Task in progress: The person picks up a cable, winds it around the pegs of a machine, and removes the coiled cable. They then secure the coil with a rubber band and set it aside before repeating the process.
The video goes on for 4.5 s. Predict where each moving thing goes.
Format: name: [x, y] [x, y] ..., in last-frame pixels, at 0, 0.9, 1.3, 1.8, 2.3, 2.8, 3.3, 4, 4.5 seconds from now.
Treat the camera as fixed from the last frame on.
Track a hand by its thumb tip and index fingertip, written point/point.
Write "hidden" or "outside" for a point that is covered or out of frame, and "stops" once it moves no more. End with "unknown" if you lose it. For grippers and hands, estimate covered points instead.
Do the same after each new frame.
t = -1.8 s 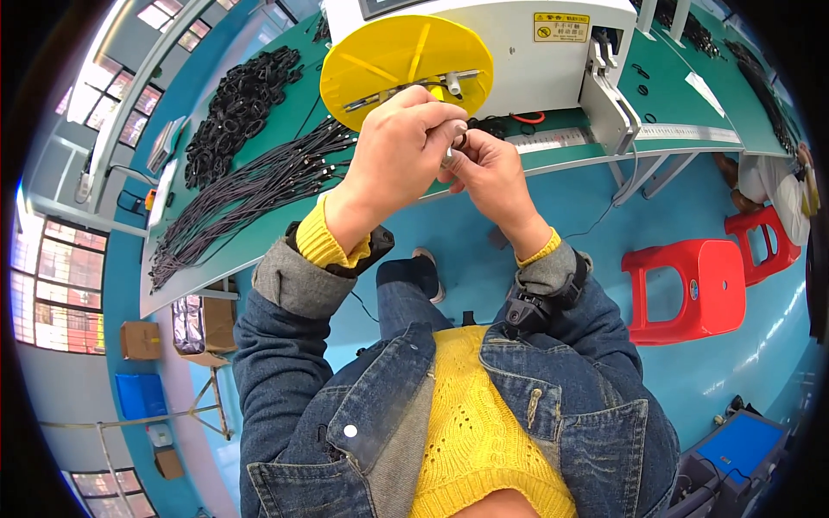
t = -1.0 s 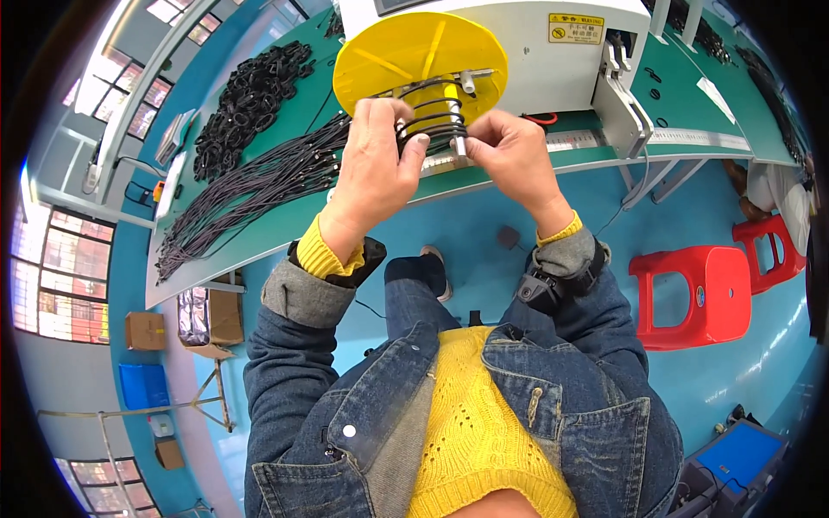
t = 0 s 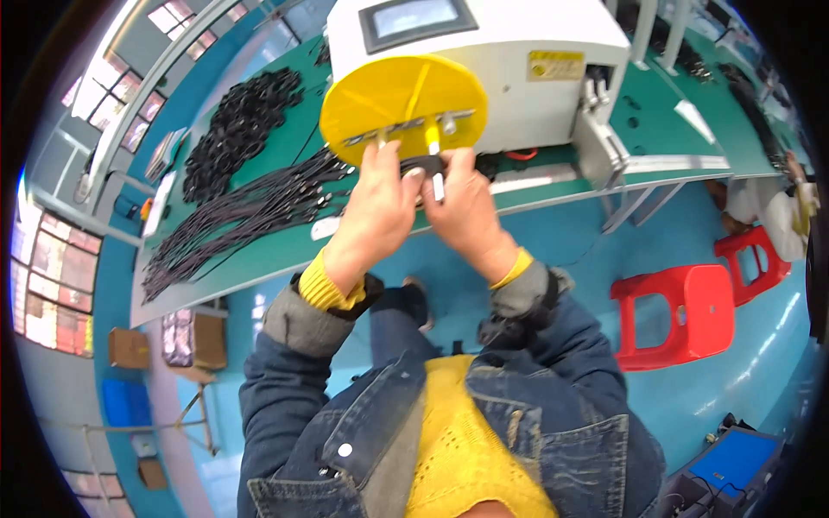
black cable: [422, 166] [439, 188] [442, 253] [428, 290] [438, 302] [432, 310] [373, 300] [380, 282] [417, 299]
black rubber band: hidden [354, 218] [354, 218] [354, 218] [354, 218] [354, 218] [354, 218] [389, 285] [431, 293]
left hand: [414, 177]/[395, 150] [431, 205]/[408, 198] [435, 264]/[416, 246] [435, 272]/[448, 273] [454, 318]/[451, 328] [449, 316]/[445, 330] [391, 303]/[390, 307] [393, 282]/[396, 284] [433, 310]/[427, 308]
right hand: [417, 179]/[442, 158] [433, 193]/[446, 187] [439, 242]/[449, 233] [433, 274]/[436, 268] [439, 304]/[435, 295] [439, 304]/[434, 298] [383, 244]/[380, 237] [404, 286]/[403, 296] [436, 306]/[432, 285]

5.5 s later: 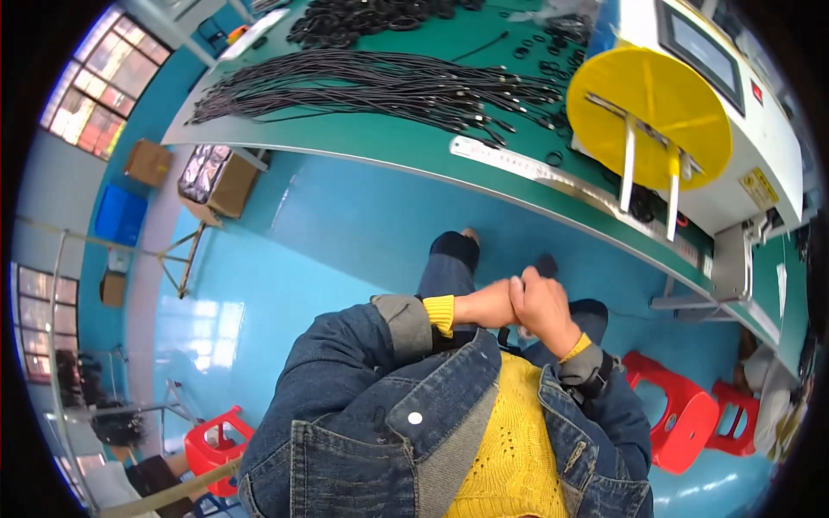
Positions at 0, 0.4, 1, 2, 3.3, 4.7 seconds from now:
black cable: [436, 105] [396, 50] hidden hidden hidden hidden
black cable: hidden hidden [376, 109] [647, 191] [628, 139] [645, 164]
left hand: [523, 316]/[520, 308] [413, 98]/[413, 87] [374, 111]/[379, 103] [634, 201]/[644, 187] [597, 142]/[605, 124] [632, 188]/[633, 125]
right hand: [508, 285]/[523, 283] [529, 302]/[524, 312] [537, 305]/[533, 306] [694, 241]/[704, 230] [617, 267]/[615, 268] [624, 199]/[682, 160]

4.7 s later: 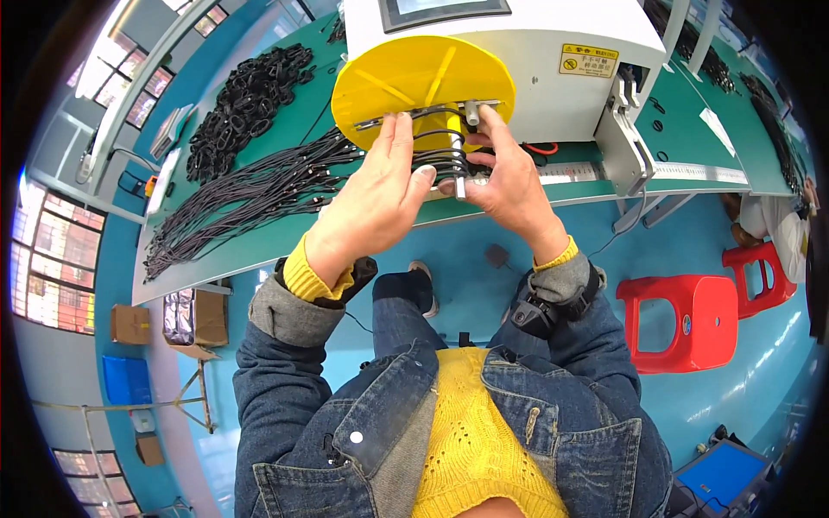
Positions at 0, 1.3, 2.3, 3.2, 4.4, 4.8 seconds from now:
black cable: [435, 142] [458, 249] [443, 313] [436, 298] [377, 268] [392, 262]
left hand: [426, 175]/[401, 121] [449, 259]/[439, 249] [470, 316]/[454, 327] [450, 316]/[448, 320] [402, 274]/[408, 270] [417, 271]/[417, 274]
right hand: [441, 183]/[481, 107] [462, 238]/[469, 225] [454, 292]/[454, 277] [439, 294]/[434, 278] [429, 202]/[431, 203] [432, 286]/[424, 290]

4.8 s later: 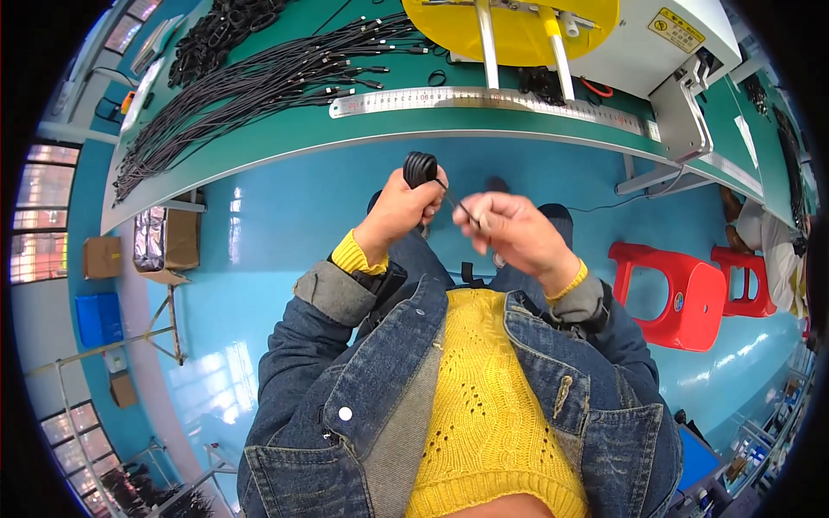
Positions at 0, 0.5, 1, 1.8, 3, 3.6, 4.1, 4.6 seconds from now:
black cable: [420, 172] [466, 204] [454, 198] [246, 40] hidden hidden hidden hidden
black cable: hidden hidden hidden hidden [343, 191] [509, 24] [502, 11] [470, 13]
yellow winding disc with pegs: [510, 13] [510, 13] [510, 13] [510, 13] [510, 13] [510, 13] [510, 13] outside
black rubber band: [459, 205] [473, 190] hidden hidden hidden hidden hidden hidden
left hand: [449, 186]/[447, 190] [484, 223]/[479, 213] [481, 232]/[483, 184] [230, 64]/[252, 64] [510, 245]/[510, 235] [492, 30]/[489, 24] [478, 16]/[478, 13] [449, 32]/[446, 17]
right hand: [476, 205]/[462, 209] [485, 210]/[477, 177] [499, 194]/[489, 192] [478, 244]/[482, 253] [589, 206]/[603, 186] [557, 54]/[564, 47] [550, 86]/[559, 96] [547, 183]/[550, 196]

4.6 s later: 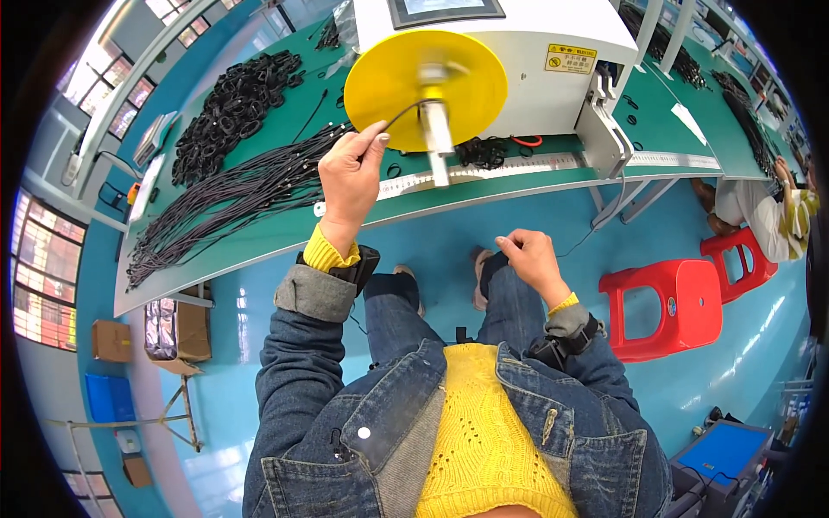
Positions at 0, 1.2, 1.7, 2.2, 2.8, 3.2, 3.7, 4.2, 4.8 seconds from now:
black cable: [398, 117] [441, 132] [439, 133] [453, 149] [446, 289] [440, 313] [444, 304] [436, 305] [391, 278]
left hand: [385, 137]/[382, 124] [436, 159]/[418, 124] [432, 154]/[417, 110] [441, 168]/[432, 150] [461, 246]/[469, 271] [469, 292]/[460, 313] [459, 308]/[454, 326] [447, 314]/[448, 328] [410, 292]/[413, 287]
right hand: [499, 238]/[507, 249] [455, 164]/[482, 130] [442, 166]/[468, 106] [449, 160]/[468, 139] [454, 265]/[457, 251] [452, 288]/[453, 272] [451, 292]/[448, 280] [445, 298]/[442, 291] [416, 214]/[406, 204]

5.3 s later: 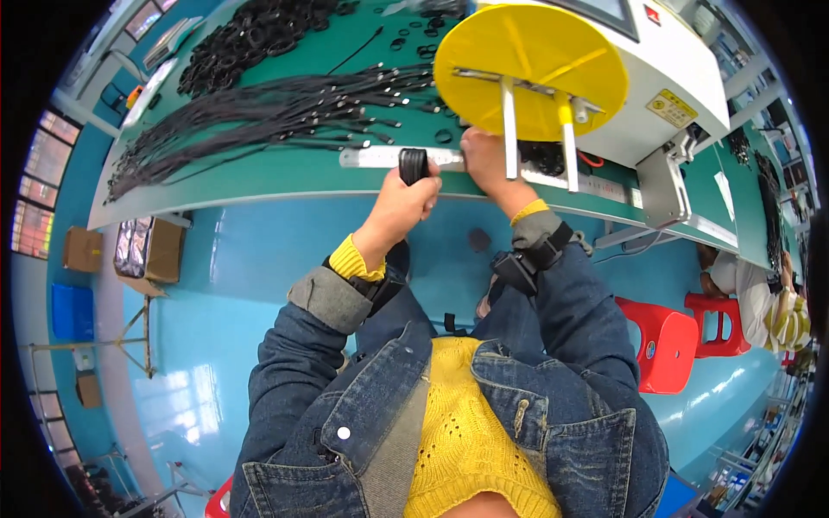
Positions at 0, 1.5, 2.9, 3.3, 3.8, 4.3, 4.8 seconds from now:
black cable: [413, 168] [464, 153] [452, 228] [451, 227] [466, 254] [443, 249] [451, 261]
black rubber band: hidden hidden [478, 238] [482, 245] [488, 256] hidden hidden
left hand: [432, 185]/[431, 179] [462, 159]/[460, 143] [476, 240]/[470, 232] [474, 247]/[468, 238] [478, 281]/[474, 273] [460, 285]/[478, 253] [457, 284]/[473, 272]
right hand: [455, 149]/[458, 147] [507, 184]/[506, 205] [484, 229]/[480, 238] [481, 271]/[469, 270] [486, 268]/[480, 222] [499, 245]/[486, 239] [452, 231]/[460, 242]

